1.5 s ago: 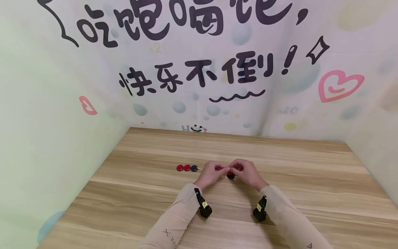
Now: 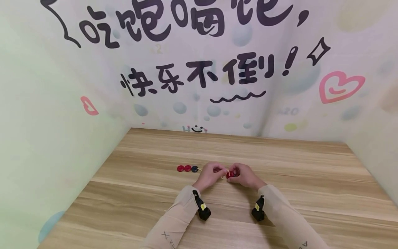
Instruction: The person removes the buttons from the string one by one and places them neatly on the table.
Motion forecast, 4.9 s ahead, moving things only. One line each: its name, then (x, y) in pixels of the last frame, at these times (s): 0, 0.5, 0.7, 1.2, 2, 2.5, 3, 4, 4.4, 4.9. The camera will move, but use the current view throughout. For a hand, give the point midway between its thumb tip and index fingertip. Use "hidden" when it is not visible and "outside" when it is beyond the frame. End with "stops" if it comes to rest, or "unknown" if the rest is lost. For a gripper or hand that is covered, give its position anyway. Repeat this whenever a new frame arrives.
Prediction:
red button: (230, 174) (231, 172) (230, 172) (232, 174) (231, 174) (231, 173) (230, 175) (229, 171) (226, 170) (217, 167)
yellow string: (226, 173) (225, 172) (224, 171) (226, 172) (225, 173) (226, 173) (227, 173) (203, 171) (223, 179) (227, 170)

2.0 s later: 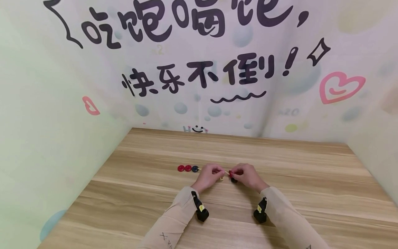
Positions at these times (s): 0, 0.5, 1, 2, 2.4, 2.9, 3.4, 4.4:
red button: (231, 174) (231, 173) (230, 175) (229, 171) (227, 170) (218, 166) (207, 163) (190, 163)
yellow string: (226, 173) (226, 173) (227, 173) (203, 171) (224, 179) (227, 170) (223, 168) (217, 168)
left hand: (224, 172) (225, 172) (226, 171) (231, 171) (229, 171) (219, 167) (209, 164) (191, 164)
right hand: (231, 175) (230, 173) (230, 176) (230, 171) (231, 172) (235, 173) (239, 174) (242, 175)

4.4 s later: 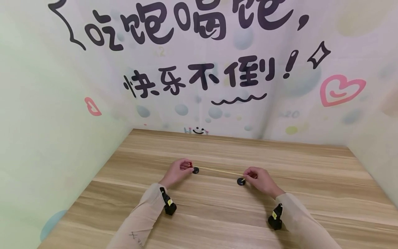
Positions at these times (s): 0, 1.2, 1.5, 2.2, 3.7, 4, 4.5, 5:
red button: (190, 165) (175, 168) stops
yellow string: (218, 170) (221, 177) (221, 178) (221, 177) (230, 173) (204, 173) (231, 185) (231, 184)
left hand: (192, 166) (176, 168) (175, 169) (175, 169) (232, 170) (236, 171) (234, 177) (232, 176)
right hand: (243, 177) (245, 177) (245, 177) (245, 177) (234, 174) stops

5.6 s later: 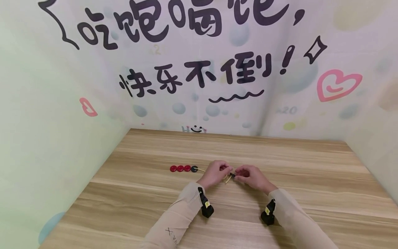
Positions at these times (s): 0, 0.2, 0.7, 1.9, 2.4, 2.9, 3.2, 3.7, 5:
black button: (233, 175) (234, 174) (236, 170) (239, 168) (235, 172) (235, 171) (231, 172) (229, 171) (201, 167)
yellow string: (228, 179) (229, 179) (203, 171) (225, 175) (224, 178) (223, 178) (223, 175) (223, 175) (227, 172)
left hand: (231, 169) (232, 168) (235, 167) (229, 169) (227, 168) (225, 169) (230, 171) (230, 172) (202, 168)
right hand: (235, 174) (232, 175) (232, 172) (236, 168) (237, 173) (236, 172) (233, 173) (231, 173) (252, 176)

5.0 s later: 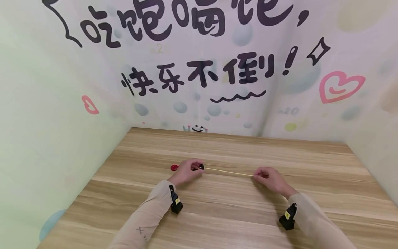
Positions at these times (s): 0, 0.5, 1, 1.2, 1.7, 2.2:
black button: (201, 167) (196, 167) (183, 165) (176, 164) (168, 163) (167, 166)
yellow string: (228, 172) (230, 172) (241, 173) (242, 173) (246, 175) (246, 176)
left hand: (203, 167) (197, 168) (184, 166) (178, 164) (169, 163) (168, 166)
right hand: (253, 177) (263, 177) (270, 178) (273, 178) (277, 178) (277, 178)

